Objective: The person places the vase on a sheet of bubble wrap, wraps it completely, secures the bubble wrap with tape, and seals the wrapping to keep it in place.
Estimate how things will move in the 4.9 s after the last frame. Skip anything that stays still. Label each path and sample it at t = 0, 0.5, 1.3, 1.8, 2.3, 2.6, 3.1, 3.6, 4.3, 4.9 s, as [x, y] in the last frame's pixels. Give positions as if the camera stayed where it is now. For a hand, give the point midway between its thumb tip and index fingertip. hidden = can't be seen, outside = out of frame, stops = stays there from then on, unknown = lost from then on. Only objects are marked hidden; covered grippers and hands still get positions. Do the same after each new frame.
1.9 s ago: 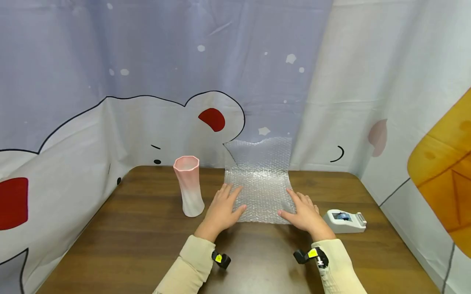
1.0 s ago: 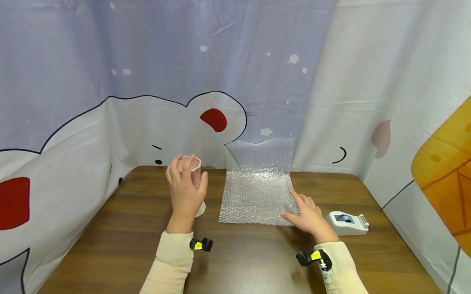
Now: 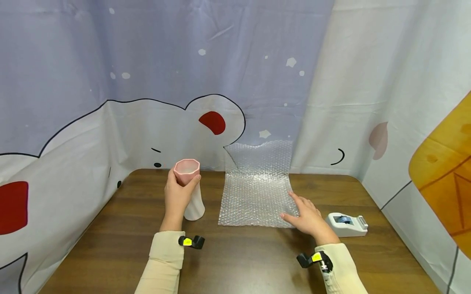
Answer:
pink and white vase: [191, 190] [197, 189] [223, 189] [238, 195] [247, 199] [249, 201] [248, 201] [249, 201] [255, 199] [259, 200]
left hand: [190, 171] [194, 169] [207, 174] [220, 181] [231, 187] [236, 190] [237, 190] [239, 190] [233, 183] [253, 195]
right hand: [285, 202] [284, 202] [282, 202] [274, 202] [264, 205] [261, 207] [261, 211] [264, 211] [271, 207] [273, 204]

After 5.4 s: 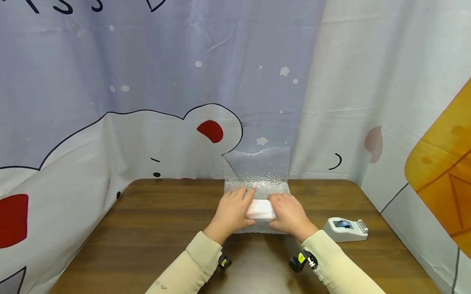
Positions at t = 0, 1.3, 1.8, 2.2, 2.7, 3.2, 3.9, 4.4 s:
pink and white vase: [258, 209] [257, 217] stops
left hand: [254, 205] [253, 216] [252, 216] [253, 218] [253, 222] [252, 220] [259, 221] [261, 218]
right hand: [271, 210] [270, 217] [270, 216] [270, 217] [266, 220] [267, 216] [268, 219] [266, 220]

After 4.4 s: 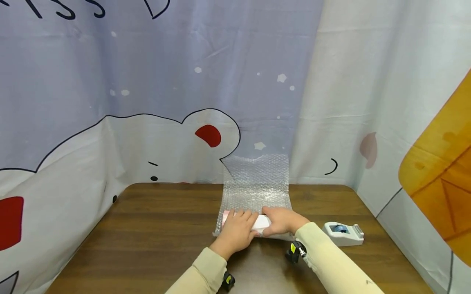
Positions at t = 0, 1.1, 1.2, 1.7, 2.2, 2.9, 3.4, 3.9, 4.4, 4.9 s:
pink and white vase: [255, 223] [253, 225] [253, 225] [253, 224] [252, 225] [252, 228] stops
bubble wrap sheet: [256, 198] [252, 200] [252, 200] [254, 202] [255, 204] [253, 206] [250, 210] stops
left hand: [258, 222] [255, 221] [254, 221] [253, 220] [248, 226] [248, 229] [245, 232] [245, 236] [246, 231] [245, 232]
right hand: [264, 224] [256, 229] [256, 229] [256, 226] [254, 228] [254, 228] [256, 233] stops

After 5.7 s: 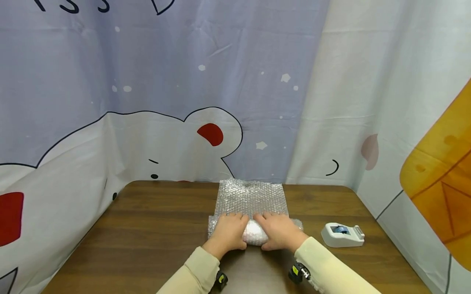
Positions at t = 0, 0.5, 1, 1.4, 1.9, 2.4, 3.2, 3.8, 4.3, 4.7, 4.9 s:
bubble wrap sheet: [252, 214] [251, 217] [253, 218] [252, 218] [251, 218] [252, 218] [253, 222] stops

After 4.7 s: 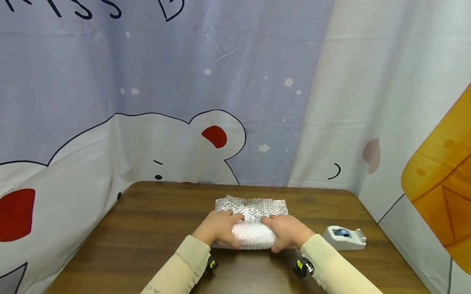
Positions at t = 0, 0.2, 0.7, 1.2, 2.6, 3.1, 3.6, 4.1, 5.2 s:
bubble wrap sheet: [252, 225] [253, 225] [254, 227] [252, 228] [253, 233] [252, 234] stops
right hand: [268, 235] [268, 236] [266, 236] [263, 230] [260, 236] [257, 234] stops

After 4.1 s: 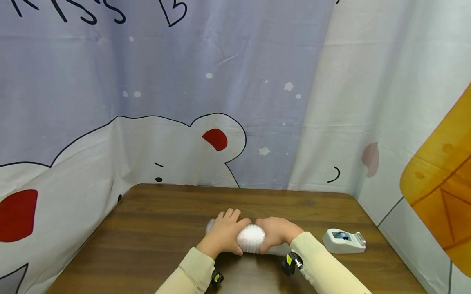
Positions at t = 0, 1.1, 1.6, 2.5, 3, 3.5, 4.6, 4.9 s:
left hand: [246, 237] [240, 239] [242, 235] [238, 236] [243, 236] [247, 231] [240, 216] [240, 216]
right hand: [259, 240] [256, 238] [258, 237] [255, 235] [257, 235] [257, 235] [353, 234] [356, 235]

